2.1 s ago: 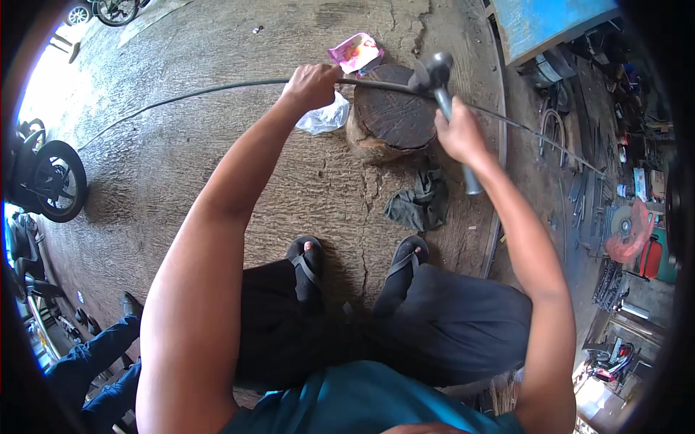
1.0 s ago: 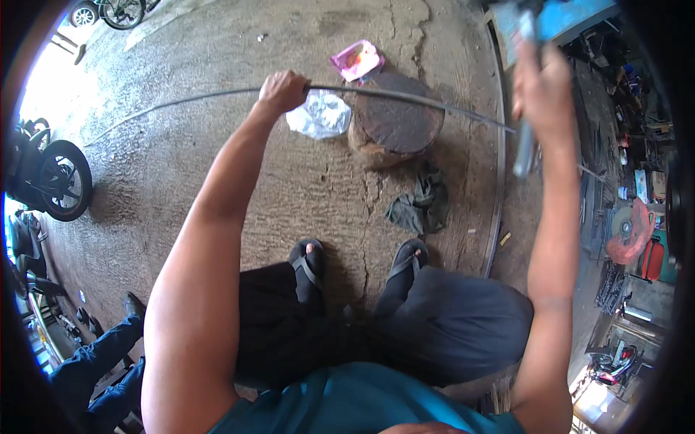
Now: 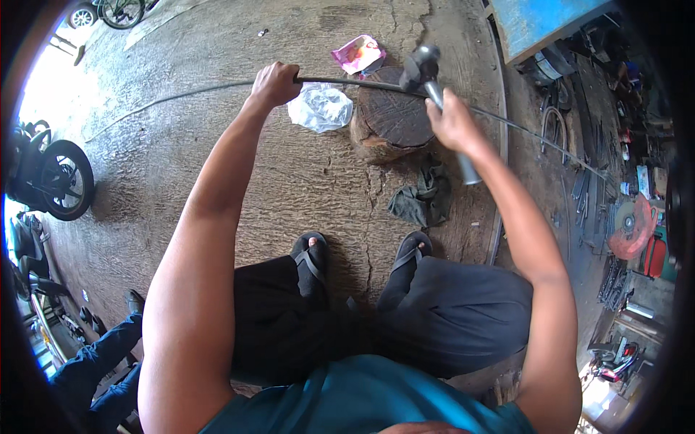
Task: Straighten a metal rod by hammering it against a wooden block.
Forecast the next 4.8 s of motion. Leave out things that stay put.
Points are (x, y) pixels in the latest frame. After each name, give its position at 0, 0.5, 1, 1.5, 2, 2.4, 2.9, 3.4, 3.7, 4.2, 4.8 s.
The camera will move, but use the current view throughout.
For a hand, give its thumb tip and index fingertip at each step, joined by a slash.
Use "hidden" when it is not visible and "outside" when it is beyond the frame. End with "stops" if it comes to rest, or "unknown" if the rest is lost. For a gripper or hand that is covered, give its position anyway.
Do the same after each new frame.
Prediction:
long thin metal rod: (369, 84) (371, 82) (386, 82) (387, 81) (367, 75) (363, 75) (361, 73) (362, 75) (365, 77) (364, 75) (370, 84)
ball-peen hammer with metal handle: (434, 93) (437, 156) (441, 150) (432, 162) (445, 149) (447, 150) (448, 152) (443, 150) (441, 149) (442, 147) (481, 126)
left hand: (299, 81)/(291, 81) (223, 72)/(196, 83) (249, 74)/(251, 72) (262, 61)/(263, 67) (247, 68)/(250, 65) (294, 80)/(298, 79) (223, 69)/(223, 68) (278, 67)/(286, 68) (256, 75)/(251, 76) (260, 74)/(252, 76) (323, 78)/(306, 93)
right hand: (429, 98)/(441, 103) (427, 164)/(439, 177) (432, 154)/(433, 167) (425, 165)/(425, 181) (440, 149)/(439, 163) (443, 150)/(442, 165) (444, 152)/(444, 168) (438, 150)/(440, 166) (437, 151)/(439, 168) (437, 152)/(439, 168) (470, 129)/(475, 144)

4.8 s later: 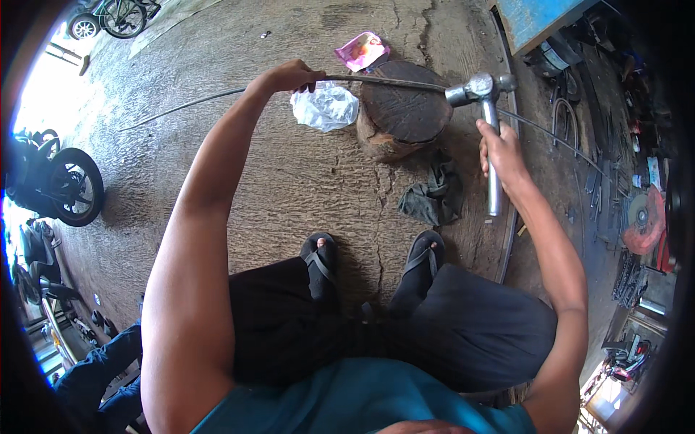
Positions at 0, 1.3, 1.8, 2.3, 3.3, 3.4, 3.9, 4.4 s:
long thin metal rod: (375, 79) (375, 76) (370, 86) (372, 89) (374, 90) (375, 92) stops
ball-peen hammer with metal handle: (490, 117) (446, 116) (470, 77) (563, 14) (473, 100) (488, 91) (455, 106) (464, 135)
left hand: (326, 76)/(310, 91) (310, 82)/(304, 83) (306, 87)/(303, 88) (315, 91)/(298, 97) (324, 90)/(312, 94) (318, 94)/(306, 98) (289, 93)/(283, 94) (256, 109)/(227, 92)
right hand: (479, 120)/(485, 137) (444, 130)/(455, 126) (459, 82)/(470, 90) (537, 16)/(535, 26) (465, 108)/(478, 111) (481, 101)/(494, 112) (449, 116)/(462, 117) (460, 148)/(473, 150)

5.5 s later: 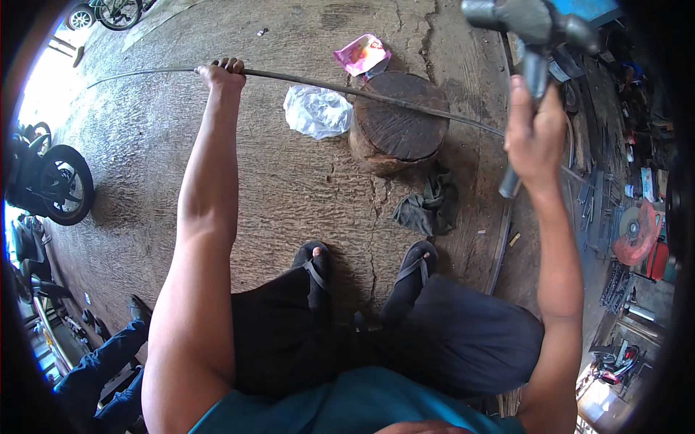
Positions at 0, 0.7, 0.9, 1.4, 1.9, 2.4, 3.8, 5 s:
long thin metal rod: (364, 94) (363, 100) (370, 103) (367, 102) (374, 97) (355, 94) (359, 98) (351, 100)
ball-peen hammer with metal handle: (533, 74) (468, 105) (457, 125) (444, 131) (442, 142) (434, 145) (454, 142) (455, 145)
left hand: (196, 68)/(215, 67) (193, 79)/(216, 77) (196, 82)/(218, 80) (204, 85)/(221, 84) (209, 94)/(225, 90) (186, 108)/(194, 105) (197, 108)/(201, 105) (285, 93)/(271, 81)
right hand: (512, 87)/(513, 97) (457, 116)/(467, 121) (453, 138)/(469, 143) (442, 146)/(454, 142) (440, 155)/(452, 155) (434, 161)/(447, 160) (449, 153)/(458, 155) (450, 158)/(460, 158)

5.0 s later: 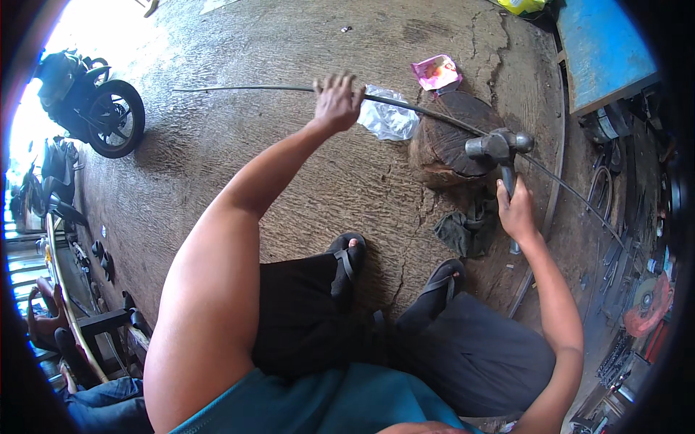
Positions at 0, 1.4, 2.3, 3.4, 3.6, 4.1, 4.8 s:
long thin metal rod: (421, 110) (432, 111) (439, 118) (435, 115) (432, 115) (433, 118) (434, 112)
ball-peen hammer with metal handle: (507, 171) (558, 135) (527, 157) (518, 154) (541, 147) (530, 158) (525, 169)
left hand: (364, 88)/(351, 74) (357, 97)/(352, 101) (373, 105)/(372, 102) (371, 100)/(361, 103) (364, 101)/(361, 102) (366, 96)/(360, 95) (366, 97)/(356, 93)
right hand: (500, 182)/(509, 185) (547, 137)/(550, 154) (520, 171)/(530, 174) (529, 150)/(538, 155) (535, 168)/(541, 179) (519, 174)/(525, 182) (519, 185)/(527, 189)

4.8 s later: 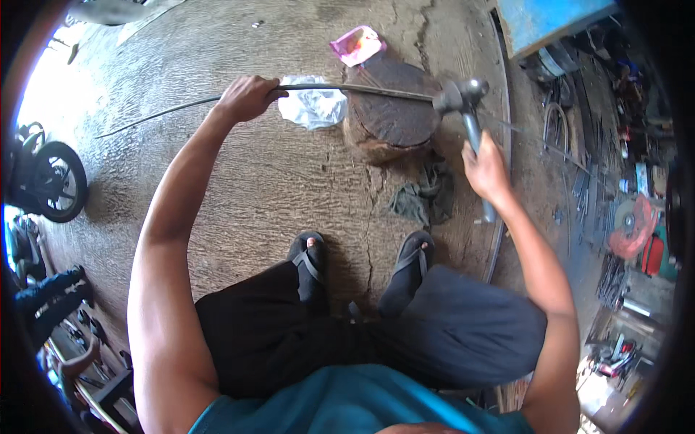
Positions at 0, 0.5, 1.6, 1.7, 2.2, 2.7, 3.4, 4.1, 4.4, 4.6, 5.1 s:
long thin metal rod: (361, 88) (367, 85) (369, 87) (365, 88) (367, 89) (358, 87) (367, 85) (359, 86) (357, 103) (360, 99) (363, 107)
ball-peen hammer with metal handle: (471, 125) (441, 150) (436, 149) (436, 149) (443, 142) (474, 116) (470, 106) (458, 102) (451, 104) (446, 106) (448, 113)
left hand: (284, 91)/(274, 89) (290, 90)/(275, 96) (334, 85)/(299, 101) (335, 83)/(297, 99) (308, 81)/(271, 105) (296, 83)/(263, 111) (303, 81)/(273, 92) (287, 72)/(245, 88) (279, 82)/(236, 98) (282, 75)/(251, 92) (279, 110)/(261, 113)
right hand: (467, 143)/(478, 145) (445, 172)/(455, 169) (437, 169)/(448, 164) (438, 169)/(449, 165) (444, 163)/(457, 165) (467, 132)/(478, 140) (465, 124)/(473, 130) (457, 120)/(471, 125) (451, 121)/(463, 124) (447, 128)/(460, 131) (447, 134)/(461, 138)

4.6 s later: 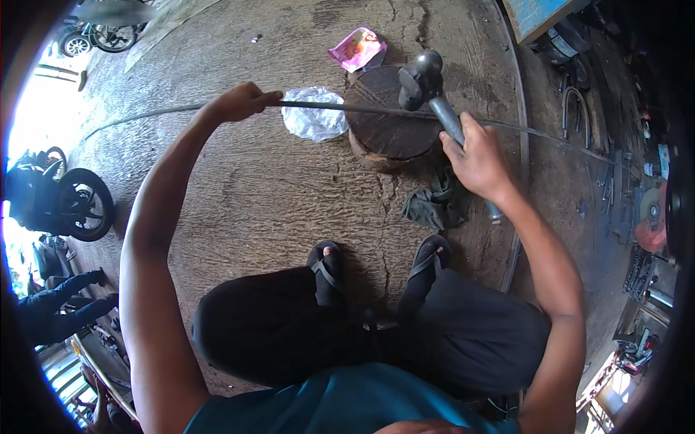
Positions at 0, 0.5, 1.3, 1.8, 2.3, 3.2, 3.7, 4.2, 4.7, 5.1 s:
long thin metal rod: (361, 109) (365, 116) (362, 114) (365, 121) (357, 102) (359, 99) (368, 101) (356, 91) stops
ball-peen hammer with metal handle: (444, 112) (448, 118) (536, 61) (474, 107) (446, 139) (452, 149) (483, 157) (476, 127) (447, 109) (460, 103)
left hand: (279, 95)/(253, 115) (281, 129)/(266, 134) (310, 123)/(286, 140) (305, 129)/(317, 115) (314, 100)/(317, 95) (196, 120)/(208, 121) (191, 128)/(189, 128) (167, 148)/(167, 144) (173, 146)/(171, 147) (161, 145)/(164, 141)
right hand: (446, 136)/(462, 137) (449, 142)/(464, 144) (510, 83)/(517, 98) (473, 137)/(489, 140) (454, 160)/(466, 157) (452, 169)/(463, 167) (473, 179)/(481, 187) (471, 152)/(487, 160) (449, 133)/(460, 133) (460, 124)/(477, 128)

